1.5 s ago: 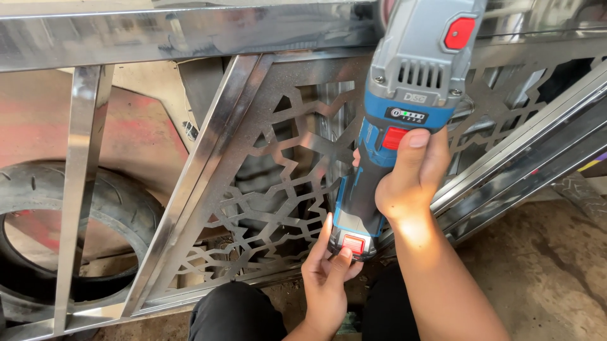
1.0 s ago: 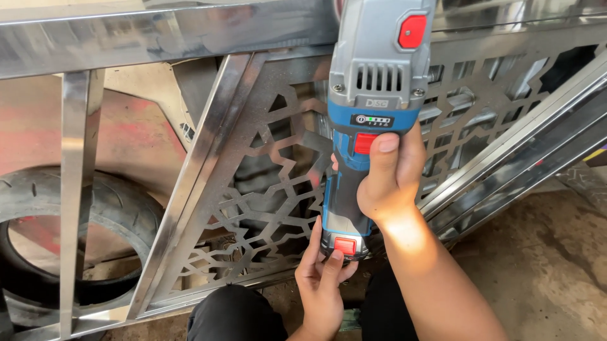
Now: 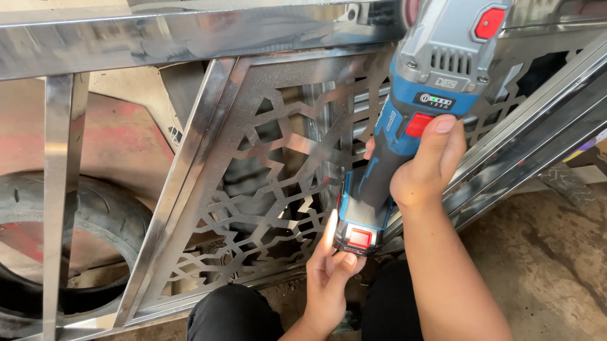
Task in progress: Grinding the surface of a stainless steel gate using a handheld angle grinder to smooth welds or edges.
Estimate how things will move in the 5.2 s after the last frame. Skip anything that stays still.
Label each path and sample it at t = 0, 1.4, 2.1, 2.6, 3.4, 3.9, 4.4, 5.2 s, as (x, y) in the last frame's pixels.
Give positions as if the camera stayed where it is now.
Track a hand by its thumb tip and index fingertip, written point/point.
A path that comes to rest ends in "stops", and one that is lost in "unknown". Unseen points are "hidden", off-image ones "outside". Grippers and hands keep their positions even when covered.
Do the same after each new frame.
blue and gray cordless angle grinder: (425, 110) (413, 117) (404, 119) (406, 117) (422, 113) (435, 111) (416, 121) (436, 115)
left hand: (352, 254)/(335, 213) (353, 256)/(335, 214) (351, 258)/(332, 217) (347, 258)/(328, 219) (352, 254)/(340, 217) (354, 255)/(341, 216) (358, 256)/(344, 219) (361, 256)/(347, 216)
right hand: (446, 119)/(403, 121) (436, 124)/(406, 109) (427, 127)/(393, 107) (428, 125)/(379, 120) (448, 123)/(401, 118) (460, 122)/(406, 110) (439, 130)/(406, 111) (462, 126)/(412, 117)

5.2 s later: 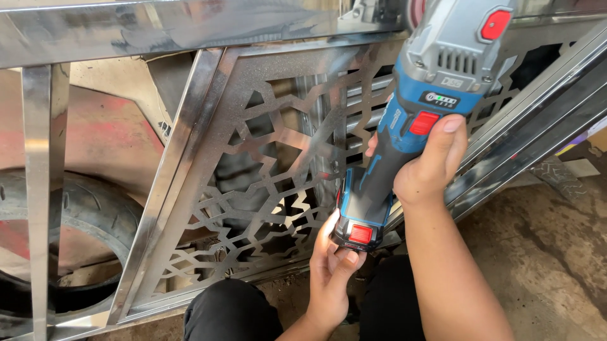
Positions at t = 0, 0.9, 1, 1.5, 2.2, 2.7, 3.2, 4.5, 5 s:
blue and gray cordless angle grinder: (430, 109) (420, 112) (409, 119) (384, 126) (388, 126) (409, 114) (389, 121) (376, 129) (421, 113)
left hand: (354, 252)/(341, 211) (353, 251)/(339, 214) (354, 252)/(339, 216) (349, 254)/(332, 221) (350, 258)/(329, 223) (348, 259)/(329, 222) (350, 260)/(325, 223) (367, 267)/(329, 225) (368, 259)/(342, 213)
right hand: (454, 120)/(405, 111) (441, 122)/(408, 111) (430, 125)/(399, 106) (406, 132)/(380, 112) (408, 132)/(382, 113) (427, 121)/(385, 122) (413, 125)/(382, 111) (400, 131)/(377, 114) (448, 122)/(396, 109)

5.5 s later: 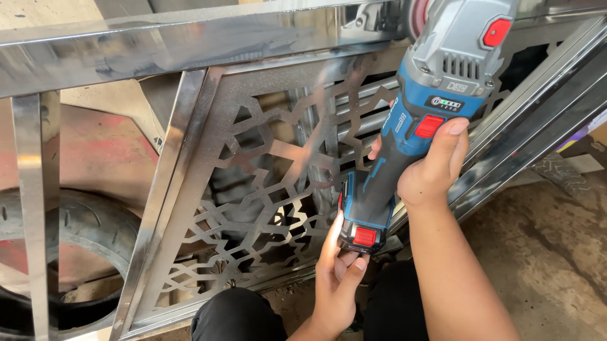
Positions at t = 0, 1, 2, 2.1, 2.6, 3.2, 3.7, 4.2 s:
blue and gray cordless angle grinder: (435, 113) (426, 122) (428, 124) (430, 124) (397, 138) (433, 126) (421, 130) (400, 140)
left hand: (362, 257)/(342, 211) (366, 255)/(346, 215) (376, 264)/(352, 222) (377, 264)/(353, 221) (370, 265)/(342, 227) (381, 266)/(357, 222) (381, 269)/(352, 224) (367, 269)/(340, 230)
right hand: (458, 122)/(399, 108) (448, 131)/(409, 116) (450, 133)/(416, 120) (452, 133)/(419, 121) (417, 145)/(390, 125) (467, 135)/(414, 126) (456, 138)/(401, 127) (430, 145)/(396, 120)

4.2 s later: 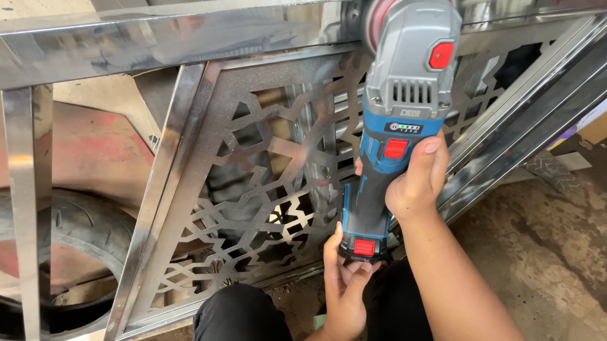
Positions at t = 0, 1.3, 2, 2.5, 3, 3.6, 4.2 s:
blue and gray cordless angle grinder: (399, 135) (366, 149) (378, 139) (331, 156) (349, 146) (314, 158) (342, 151)
left hand: (366, 264)/(339, 226) (369, 273)/(331, 235) (371, 278)/(327, 233) (357, 282)/(306, 243) (348, 285)/(301, 245) (332, 292)/(282, 252) (343, 292)/(295, 248)
right hand: (430, 139)/(395, 116) (395, 148)/(361, 126) (403, 141)/(368, 120) (350, 157)/(322, 133) (358, 148)/(312, 163) (322, 163)/(287, 154) (349, 158)/(310, 168)

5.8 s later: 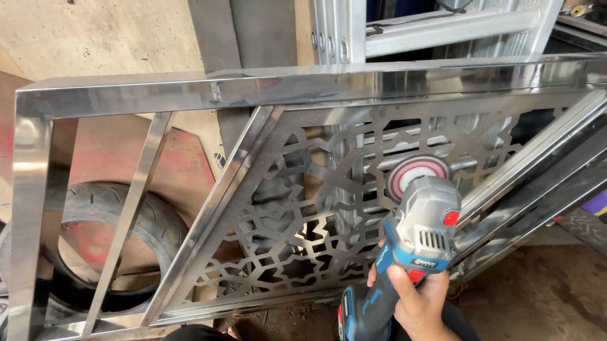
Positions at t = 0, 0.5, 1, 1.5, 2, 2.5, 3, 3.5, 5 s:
blue and gray cordless angle grinder: (413, 260) (346, 258) (342, 177) (343, 184) (339, 179) (340, 176) (325, 177) (294, 178) (291, 178)
right hand: (392, 266)/(389, 246) (323, 263)/(321, 264) (320, 181)/(305, 196) (316, 182)/(312, 192) (308, 180)/(313, 179) (315, 179)/(322, 172) (300, 188)/(304, 175) (275, 193)/(282, 174) (262, 194)/(277, 173)

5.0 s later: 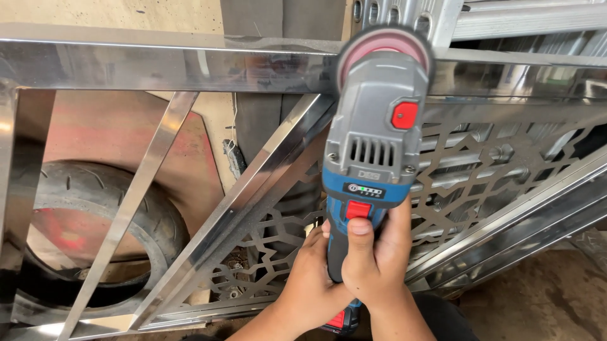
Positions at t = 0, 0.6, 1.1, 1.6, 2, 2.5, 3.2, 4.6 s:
blue and gray cordless angle grinder: (363, 189) (363, 187) (402, 184) (348, 187) (355, 183) (396, 179) (353, 180) (354, 180)
left hand: (363, 268)/(358, 247) (365, 263)/(358, 242) (387, 269)/(376, 234) (355, 258)/(349, 246) (358, 258)/(348, 241) (381, 264)/(369, 236) (358, 253)/(349, 234) (357, 255)/(348, 236)
right hand: (357, 221)/(357, 185) (356, 219)/(359, 181) (394, 213)/(390, 183) (341, 221)/(344, 180) (346, 218)/(350, 181) (385, 210)/(383, 182) (344, 216)/(346, 176) (347, 217)/(345, 179)

